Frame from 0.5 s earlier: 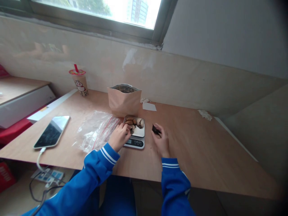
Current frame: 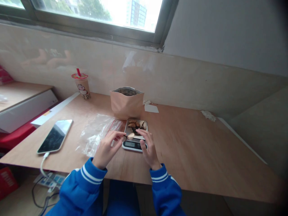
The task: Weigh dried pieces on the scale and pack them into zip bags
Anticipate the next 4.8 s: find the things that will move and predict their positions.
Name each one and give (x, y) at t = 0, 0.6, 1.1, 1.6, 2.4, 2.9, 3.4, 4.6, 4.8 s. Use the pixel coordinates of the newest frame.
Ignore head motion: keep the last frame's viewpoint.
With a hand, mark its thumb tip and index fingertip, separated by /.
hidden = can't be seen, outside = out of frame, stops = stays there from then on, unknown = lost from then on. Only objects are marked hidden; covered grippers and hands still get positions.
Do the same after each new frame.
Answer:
kraft paper pouch: (127, 104) (127, 104) (127, 104) (127, 104) (127, 104) (130, 111) (132, 116) (128, 102) (128, 102)
long dark dried peel: (135, 130) (137, 131) (137, 131) (137, 131) (137, 131) (137, 133) (139, 136) (160, 137) (161, 137)
ragged pale dried peel: (131, 136) (167, 142) (165, 143) (171, 145) (169, 144) (174, 140) stops
left hand: (124, 138)/(126, 135) (115, 136)/(119, 135) (111, 139)/(113, 136) (110, 139)/(113, 137) (126, 99)/(129, 96) unknown
right hand: (141, 139)/(136, 131) (165, 141)/(164, 135) (163, 142)/(162, 136) (169, 142)/(167, 136) (168, 143)/(165, 138) (139, 139)/(135, 133) (139, 139)/(136, 136) (165, 144)/(163, 138) (165, 144)/(163, 138)

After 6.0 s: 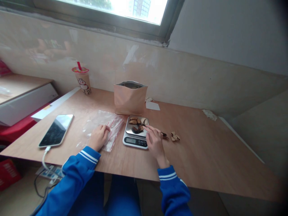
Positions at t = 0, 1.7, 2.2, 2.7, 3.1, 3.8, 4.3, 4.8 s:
curled dark dried peel: (136, 130) (173, 146) stops
leaf-shaped pale dried peel: hidden hidden hidden hidden (138, 97) (137, 137) (139, 129) (130, 124)
right hand: (148, 134)/(144, 127) (175, 150)/(173, 145) (175, 150)/(173, 145) (174, 149)/(173, 145) (175, 149)/(174, 144) (137, 139)/(142, 129) (148, 127)/(147, 124) (146, 127)/(146, 126)

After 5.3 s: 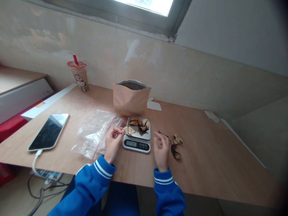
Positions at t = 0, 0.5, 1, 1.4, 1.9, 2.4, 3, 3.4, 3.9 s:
long dark dried peel: (164, 135) (164, 135) (164, 135) (164, 135) (164, 135) (164, 135) (162, 138) (162, 139) (155, 124)
round pale dried peel: (146, 124) (146, 124) (146, 124) (146, 124) (145, 122) (175, 125) stops
left hand: (126, 131)/(121, 134) (125, 131)/(125, 131) (120, 138)/(122, 138) stops
right hand: (156, 138)/(154, 133) (164, 147)/(160, 143) (164, 147)/(159, 144) (163, 147)/(160, 142) (152, 127)/(145, 123) (167, 145)/(165, 138) (166, 145)/(165, 140) (167, 145)/(165, 142) (161, 131)/(157, 129)

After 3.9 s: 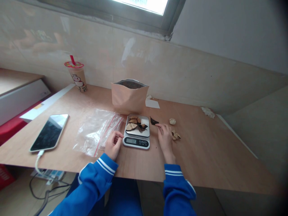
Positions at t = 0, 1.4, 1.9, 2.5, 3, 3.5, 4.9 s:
long dark dried peel: (154, 121) (161, 130) stops
curled dark dried peel: hidden (162, 144) (166, 146) (170, 147) (148, 124) (152, 125) (143, 121)
right hand: (159, 128)/(156, 126) (165, 142)/(162, 139) (159, 131)/(156, 126) (169, 146)/(169, 144) (154, 117)/(151, 117) (157, 131)/(154, 123) (167, 138)/(168, 132)

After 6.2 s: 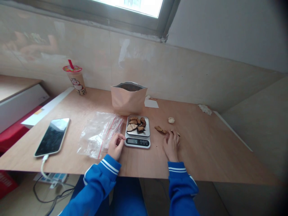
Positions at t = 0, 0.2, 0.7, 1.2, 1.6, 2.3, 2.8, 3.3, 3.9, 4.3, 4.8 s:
ragged pale dried peel: (175, 134) (175, 134) (175, 134) (175, 134) (175, 134) (179, 139) (141, 131) stops
leaf-shaped pale dried peel: (132, 127) (132, 127) (132, 127) (132, 127) (132, 127) (132, 127) (132, 127) (132, 127) (130, 128) (139, 137) (181, 147)
brown dried peel fragment: (140, 129) (140, 129) (139, 130) (165, 145) (167, 144) (168, 139) stops
left hand: (124, 139)/(125, 140) (122, 141)/(125, 142) (95, 138)/(95, 134) (102, 140)/(102, 136) (102, 141)/(102, 137) stops
right hand: (167, 137)/(167, 131) (167, 137)/(168, 130) (139, 133)/(136, 128) (163, 145)/(165, 137) (165, 144)/(168, 137) (172, 136)/(176, 132) (160, 141)/(158, 134) (165, 146)/(170, 138) (128, 135)/(127, 126) (138, 139)/(137, 136) (167, 142)/(169, 135)

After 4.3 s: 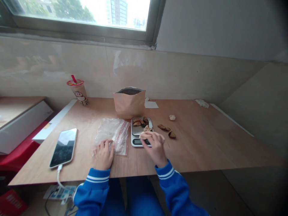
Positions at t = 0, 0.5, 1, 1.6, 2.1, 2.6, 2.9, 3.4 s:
leaf-shaped pale dried peel: (145, 136) (185, 140) (181, 137) stops
brown dried peel fragment: (172, 135) (172, 135) (169, 137) (140, 129) (136, 127) stops
right hand: (144, 138)/(142, 136) (171, 138)/(172, 132) (169, 139)/(168, 135) (141, 131)/(138, 128) (148, 133)/(146, 126) (163, 139)/(161, 132) (163, 139)/(160, 133) (152, 135)/(148, 128)

